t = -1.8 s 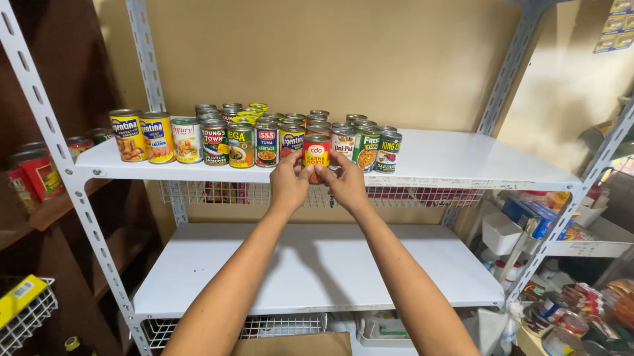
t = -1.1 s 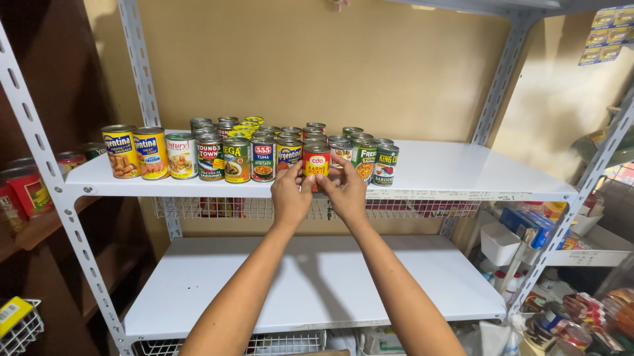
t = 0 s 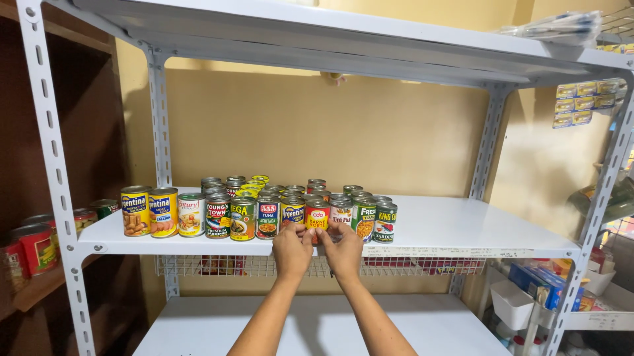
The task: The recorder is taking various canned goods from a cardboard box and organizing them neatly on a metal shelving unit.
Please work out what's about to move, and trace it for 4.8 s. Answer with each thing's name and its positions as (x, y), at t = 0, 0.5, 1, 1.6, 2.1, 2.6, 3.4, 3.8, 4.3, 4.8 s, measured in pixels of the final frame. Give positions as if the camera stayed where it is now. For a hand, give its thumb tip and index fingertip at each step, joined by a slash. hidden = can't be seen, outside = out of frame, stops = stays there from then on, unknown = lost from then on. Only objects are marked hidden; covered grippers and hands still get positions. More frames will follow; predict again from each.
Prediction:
left hand: (311, 229)/(305, 230) (313, 228)/(307, 233) (312, 228)/(307, 233) (308, 285)/(304, 279) outside outside outside outside outside outside
right hand: (319, 230)/(330, 223) (320, 229)/(330, 221) (320, 228)/(327, 225) (325, 277)/(330, 265) outside outside outside outside outside outside

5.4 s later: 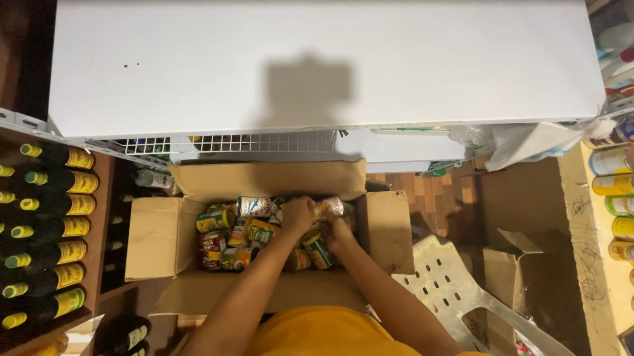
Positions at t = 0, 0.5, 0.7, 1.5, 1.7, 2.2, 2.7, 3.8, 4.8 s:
white Century Tuna can: (328, 209) (330, 211) (330, 211) (326, 167) (321, 153) (220, 91) outside outside outside
left hand: (313, 201)/(310, 204) (324, 205)/(329, 213) (326, 212)/(329, 213) (327, 179)/(328, 159) (316, 165)/(323, 135) (215, 114)/(213, 48) outside outside outside
right hand: (327, 208)/(324, 211) (339, 210)/(331, 209) (337, 212)/(329, 212) (332, 175)/(331, 156) (326, 161)/(323, 132) (235, 109)/(237, 26) outside outside outside

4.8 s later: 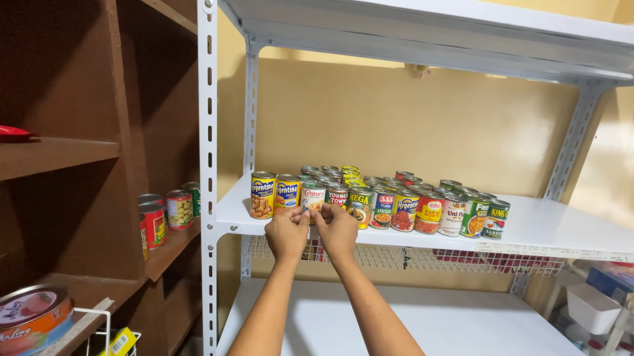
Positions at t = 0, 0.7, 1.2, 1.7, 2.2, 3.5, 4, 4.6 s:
left hand: (307, 213)/(300, 209) (307, 213)/(300, 209) (307, 214)/(301, 210) (332, 281)/(328, 264) outside outside outside outside
right hand: (314, 213)/(324, 208) (314, 211)/(323, 210) (315, 210)/(323, 211) (356, 286)/(353, 284) outside outside outside outside

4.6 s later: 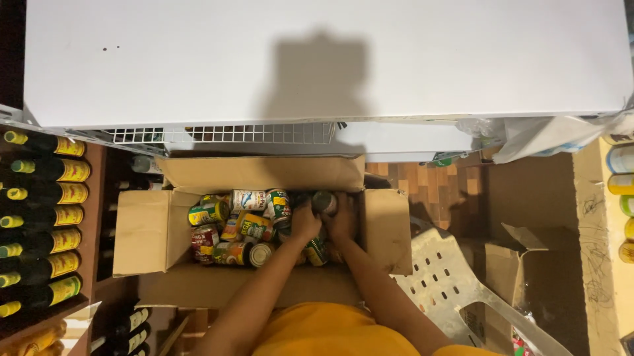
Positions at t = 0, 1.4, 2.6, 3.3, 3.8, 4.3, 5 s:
white Century Tuna can: hidden (312, 189) outside outside outside outside outside
right hand: (321, 213)/(336, 193) (314, 205)/(315, 183) unknown

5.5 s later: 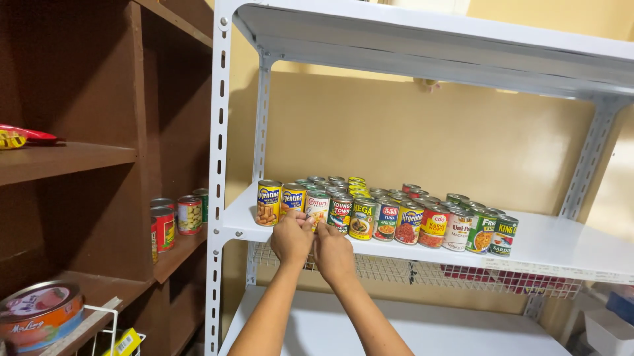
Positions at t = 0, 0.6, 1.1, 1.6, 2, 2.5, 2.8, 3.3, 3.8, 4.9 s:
white Century Tuna can: (317, 211) (317, 210) (318, 210) (318, 232) stops
left hand: (312, 219)/(304, 218) (312, 218)/(305, 217) (314, 223)/(305, 222) outside outside outside outside outside outside outside
right hand: (317, 238)/(321, 223) (315, 240)/(322, 221) (317, 246)/(322, 229) outside outside outside outside outside outside outside

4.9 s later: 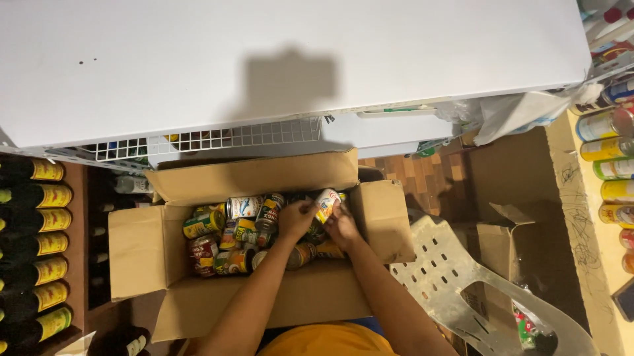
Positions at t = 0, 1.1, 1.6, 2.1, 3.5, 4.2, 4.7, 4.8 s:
white Century Tuna can: (325, 206) (305, 218) (251, 195) (84, 140) hidden hidden hidden hidden
left hand: (318, 205)/(312, 205) (307, 223)/(303, 212) (248, 202)/(244, 176) (81, 156)/(63, 98) unknown
right hand: (337, 200)/(328, 197) (309, 222)/(307, 207) (256, 205)/(261, 172) (78, 164)/(92, 91) unknown

